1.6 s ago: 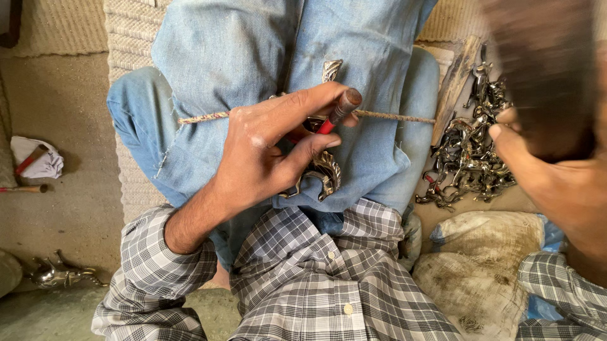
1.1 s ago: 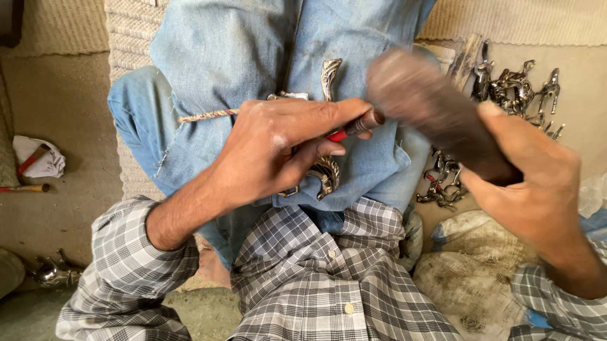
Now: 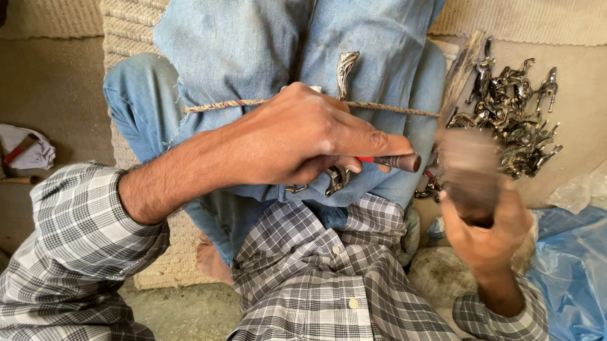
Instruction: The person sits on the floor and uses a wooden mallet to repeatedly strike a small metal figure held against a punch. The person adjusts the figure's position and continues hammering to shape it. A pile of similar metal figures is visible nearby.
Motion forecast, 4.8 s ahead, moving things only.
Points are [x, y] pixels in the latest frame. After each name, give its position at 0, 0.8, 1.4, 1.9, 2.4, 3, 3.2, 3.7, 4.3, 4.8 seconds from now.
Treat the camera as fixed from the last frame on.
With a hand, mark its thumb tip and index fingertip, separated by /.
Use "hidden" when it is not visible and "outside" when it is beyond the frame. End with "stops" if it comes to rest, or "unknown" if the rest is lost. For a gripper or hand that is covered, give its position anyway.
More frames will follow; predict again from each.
dark wooden mallet: [471, 176] [531, 280] [476, 279] [485, 172] [546, 199] [573, 118] [567, 117] [443, 88] [560, 124] [498, 96]
metal punch with red band: [384, 161] [375, 196] [373, 206] [362, 122] [366, 147] [344, 126] [340, 126] [335, 118] [344, 118] [358, 137]
left hand: [320, 157]/[411, 141] [335, 169]/[399, 196] [347, 192]/[396, 220] [359, 149]/[390, 90] [349, 154]/[388, 129] [341, 148]/[359, 97] [339, 148]/[353, 96] [333, 148]/[335, 97] [340, 146]/[356, 89] [342, 155]/[372, 111]
right hand: [449, 195]/[501, 183] [457, 202]/[495, 210] [458, 201]/[487, 211] [442, 192]/[493, 169] [477, 188]/[547, 178] [497, 161]/[517, 159] [486, 164]/[503, 148] [474, 143]/[492, 76] [483, 146]/[509, 140] [457, 171]/[507, 96]

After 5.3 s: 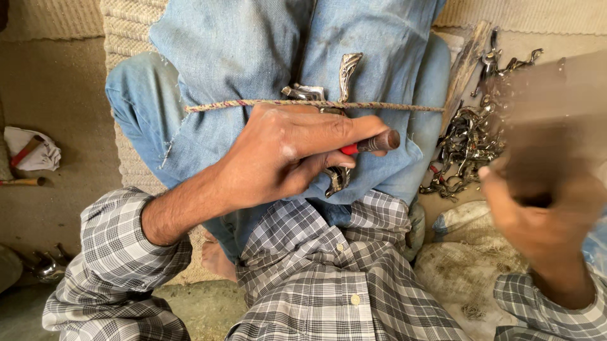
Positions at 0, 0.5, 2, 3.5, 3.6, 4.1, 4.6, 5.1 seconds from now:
dark wooden mallet: [543, 133] [462, 182] [480, 124] [454, 89] [453, 88] [395, 90] [398, 74] [526, 103]
metal punch with red band: [368, 145] [376, 172] [284, 115] [304, 112] [308, 115] [319, 121] [292, 116] [350, 127]
left hand: [343, 153]/[386, 119] [323, 159]/[399, 156] [308, 131]/[270, 98] [313, 136]/[306, 88] [318, 134]/[314, 90] [322, 149]/[321, 100] [312, 138]/[290, 93] [332, 143]/[362, 99]
right hand: [494, 175]/[495, 173] [457, 197]/[501, 185] [411, 173]/[437, 159] [441, 159]/[486, 79] [442, 152]/[497, 73] [474, 155]/[468, 90] [464, 141]/[457, 58] [462, 156]/[487, 127]

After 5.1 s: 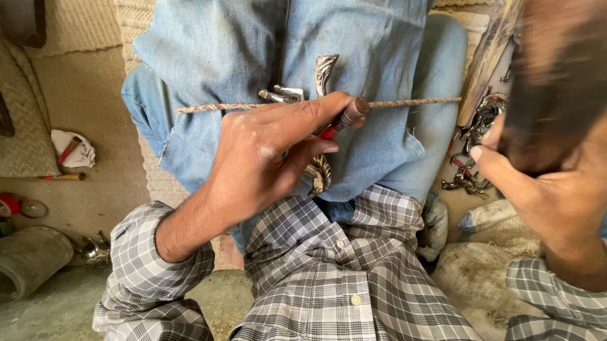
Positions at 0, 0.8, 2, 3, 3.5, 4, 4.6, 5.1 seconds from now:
dark wooden mallet: [555, 85] [501, 143] [452, 190] [451, 214] [447, 190] [472, 130] [443, 90] [460, 103]
metal punch with red band: [342, 120] [367, 152] [375, 177] [372, 197] [373, 183] [321, 122] [326, 118] [347, 134]
left hand: [327, 138]/[350, 91] [333, 156]/[387, 132] [349, 178]/[412, 168] [342, 190]/[404, 198] [345, 182]/[397, 178] [330, 141]/[323, 96] [330, 143]/[323, 101] [338, 155]/[353, 116]
right hand: [479, 148]/[507, 114] [439, 194]/[481, 164] [423, 211]/[470, 198] [436, 214]/[480, 227] [437, 207]/[479, 207] [466, 164]/[514, 149] [491, 157]/[504, 92] [498, 172]/[514, 111]

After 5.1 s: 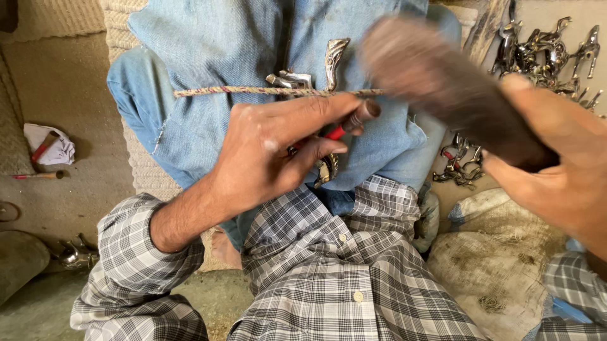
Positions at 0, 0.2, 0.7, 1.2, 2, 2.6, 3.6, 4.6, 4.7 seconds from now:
dark wooden mallet: [455, 93] [574, 109] [522, 151] [441, 173] [494, 263] [478, 192] [532, 210] [453, 147] [543, 153]
metal punch with red band: [351, 121] [358, 135] [376, 150] [377, 169] [368, 199] [384, 171] [385, 167] [366, 146] [374, 157]
left hand: [340, 143]/[358, 101] [332, 143]/[364, 110] [312, 146]/[386, 129] [346, 158]/[394, 159] [343, 183]/[394, 203] [353, 172]/[404, 158] [348, 163]/[402, 157] [341, 150]/[378, 133] [339, 157]/[378, 143]
right hand: [492, 160]/[508, 99] [506, 157]/[519, 159] [467, 188]/[505, 163] [441, 196]/[480, 185] [430, 197]/[465, 197] [437, 194]/[509, 201] [449, 197]/[493, 180] [486, 181]/[509, 153] [478, 192]/[528, 162]

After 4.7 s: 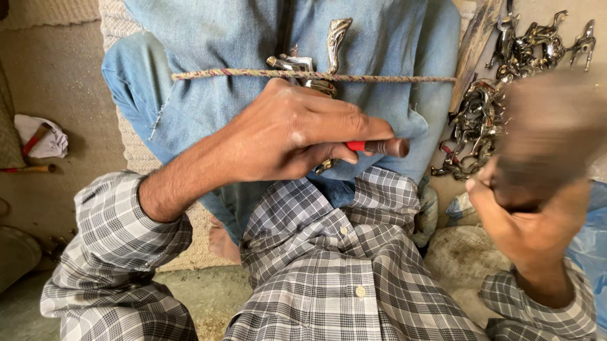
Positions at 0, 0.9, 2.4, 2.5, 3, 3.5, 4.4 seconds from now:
dark wooden mallet: [543, 142] [455, 160] [503, 64] [430, 71] [401, 51] [488, 30] [409, 106]
metal punch with red band: [375, 146] [378, 167] [325, 108] [318, 104] [286, 118] [297, 109] hidden
left hand: [339, 147]/[379, 130] [337, 150]/[386, 157] [322, 126]/[327, 81] [324, 125]/[322, 79] [306, 120]/[280, 86] [314, 123]/[288, 94] [306, 142]/[298, 127]
right hand: [478, 183]/[528, 151] [445, 191]/[493, 173] [490, 133]/[518, 51] [496, 128]/[493, 43] [510, 106]/[486, 48] [518, 99]/[487, 35] [510, 116]/[452, 86]

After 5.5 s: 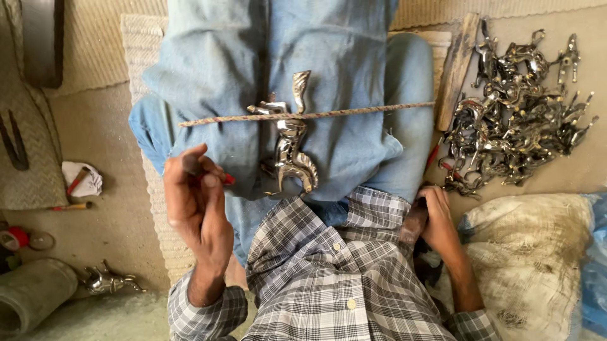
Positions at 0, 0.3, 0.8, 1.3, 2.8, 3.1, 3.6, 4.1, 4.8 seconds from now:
dark wooden mallet: [414, 223] [417, 225] [430, 239] [430, 239] [430, 239] [430, 239] [430, 239] [430, 239] [435, 197]
metal punch with red band: [206, 171] [239, 136] [263, 189] [236, 196] [265, 210] [272, 195] [276, 222] [206, 233] [241, 111]
shiny metal horse figure: [289, 139] [289, 139] [289, 135] [267, 142] [278, 135] [282, 128] [284, 136] [281, 141] [281, 141]
twisted rope: [305, 116] [305, 116] [305, 116] [305, 116] [294, 124] [293, 142] [294, 148] stops
left hand: [205, 162]/[196, 142] [241, 135]/[239, 113] [274, 176]/[267, 143] [238, 187]/[245, 159] [262, 199]/[265, 159] [269, 184]/[268, 147] [289, 208]/[271, 163] [238, 186]/[233, 191] [262, 116]/[244, 81]
right hand: [421, 215]/[420, 194] [370, 194]/[371, 176] [299, 172]/[304, 164] [291, 140]/[278, 125] [285, 137]/[299, 125] [302, 147]/[297, 131] [295, 185]/[287, 157] [382, 179]/[383, 160] [427, 197]/[430, 186]

